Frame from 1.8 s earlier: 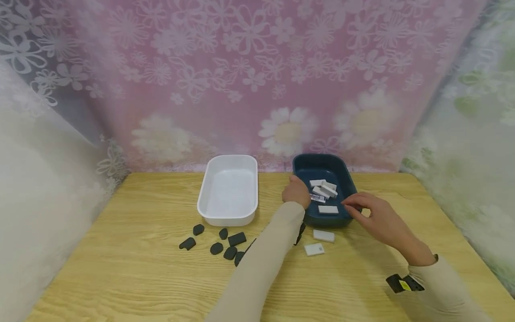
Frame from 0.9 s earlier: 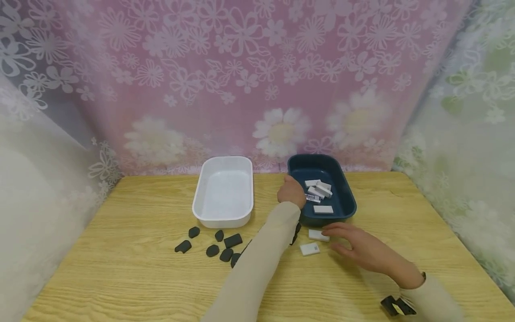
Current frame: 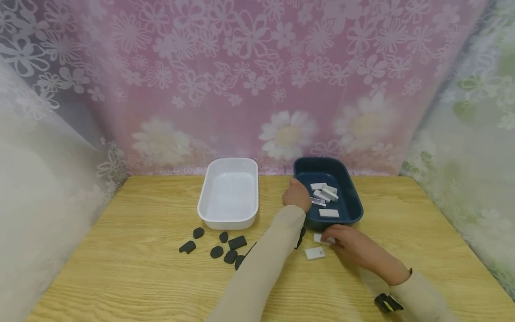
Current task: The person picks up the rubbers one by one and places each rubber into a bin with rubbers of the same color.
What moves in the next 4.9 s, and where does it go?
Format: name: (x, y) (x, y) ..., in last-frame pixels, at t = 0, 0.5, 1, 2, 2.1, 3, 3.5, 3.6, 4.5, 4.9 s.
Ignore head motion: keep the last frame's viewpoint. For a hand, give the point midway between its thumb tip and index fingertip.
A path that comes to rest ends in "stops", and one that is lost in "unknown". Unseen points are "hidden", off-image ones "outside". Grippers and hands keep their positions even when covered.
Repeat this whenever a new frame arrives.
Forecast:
white rectangular eraser: (323, 239) (332, 241) (337, 208) (316, 199) stops
left hand: (305, 190) (305, 190) (304, 190) (305, 190) (304, 190) (305, 190) (304, 189) (303, 185) (316, 237) (321, 247)
right hand: (330, 244) (340, 246) (348, 213) (323, 201) (323, 202) (353, 178) (353, 180) unknown

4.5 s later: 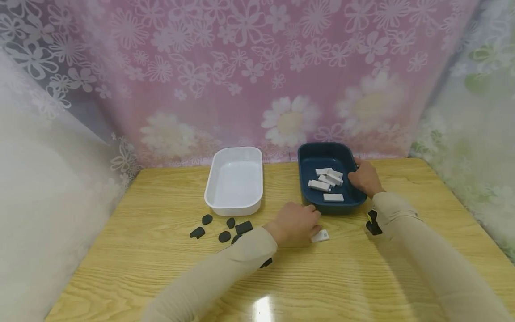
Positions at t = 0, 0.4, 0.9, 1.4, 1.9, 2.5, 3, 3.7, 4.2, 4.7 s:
white eraser with small mark: (320, 236) (324, 235) (326, 235) (332, 180) (326, 178) (326, 192) (319, 195) stops
left hand: (320, 224) (326, 234) (329, 231) (338, 187) (331, 185) (326, 193) (322, 179) (287, 162) (251, 159) (223, 162)
right hand: (358, 165) (358, 166) (359, 167) (360, 167) (359, 167) (359, 167) (358, 167) (350, 152) (319, 156) (286, 158)

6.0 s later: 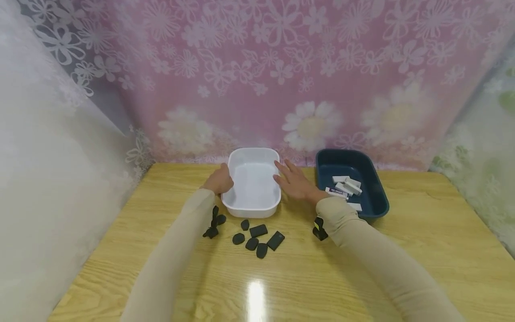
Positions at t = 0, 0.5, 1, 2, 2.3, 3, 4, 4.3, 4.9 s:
black rectangular eraser: (275, 241) (275, 241) (275, 241) (276, 243) (276, 241) (267, 186) (255, 176) (255, 177) (254, 181)

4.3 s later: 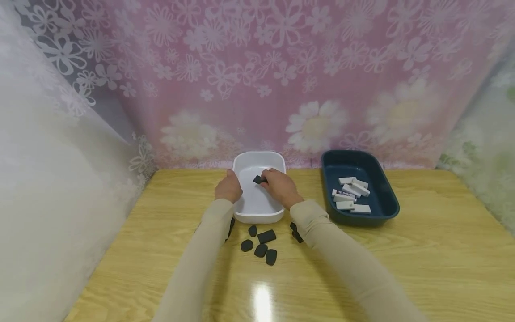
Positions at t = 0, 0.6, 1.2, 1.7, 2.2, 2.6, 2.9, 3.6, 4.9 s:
black rectangular eraser: (266, 236) (266, 236) (266, 236) (266, 236) (266, 236) (266, 236) (268, 237) (271, 225) (258, 192)
right hand: (267, 184) (267, 188) (266, 186) (267, 179) (275, 209) (274, 240) (274, 239) (277, 228) (264, 195)

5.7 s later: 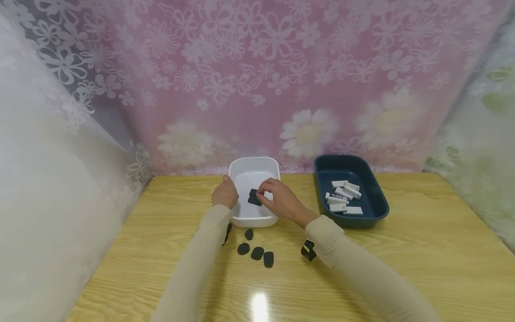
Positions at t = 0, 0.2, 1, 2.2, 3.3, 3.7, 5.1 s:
black oblong eraser: (269, 259) (269, 259) (268, 259) (267, 192) (264, 197) hidden (268, 198)
right hand: (263, 197) (268, 210) (274, 259) (270, 196) (268, 201) (267, 212) (263, 254)

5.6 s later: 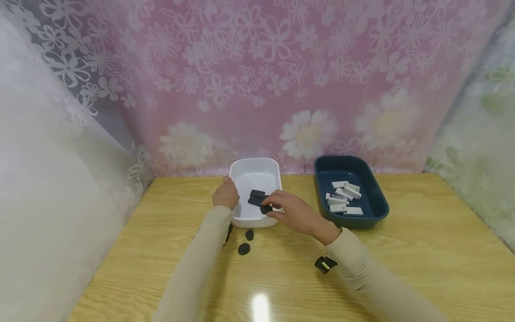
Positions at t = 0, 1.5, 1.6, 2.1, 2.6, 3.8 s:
small black teardrop eraser: (249, 234) (249, 234) (249, 234) (249, 234) (247, 236) (264, 186)
right hand: (270, 213) (264, 203) (263, 201) (262, 224) (254, 239) (268, 189)

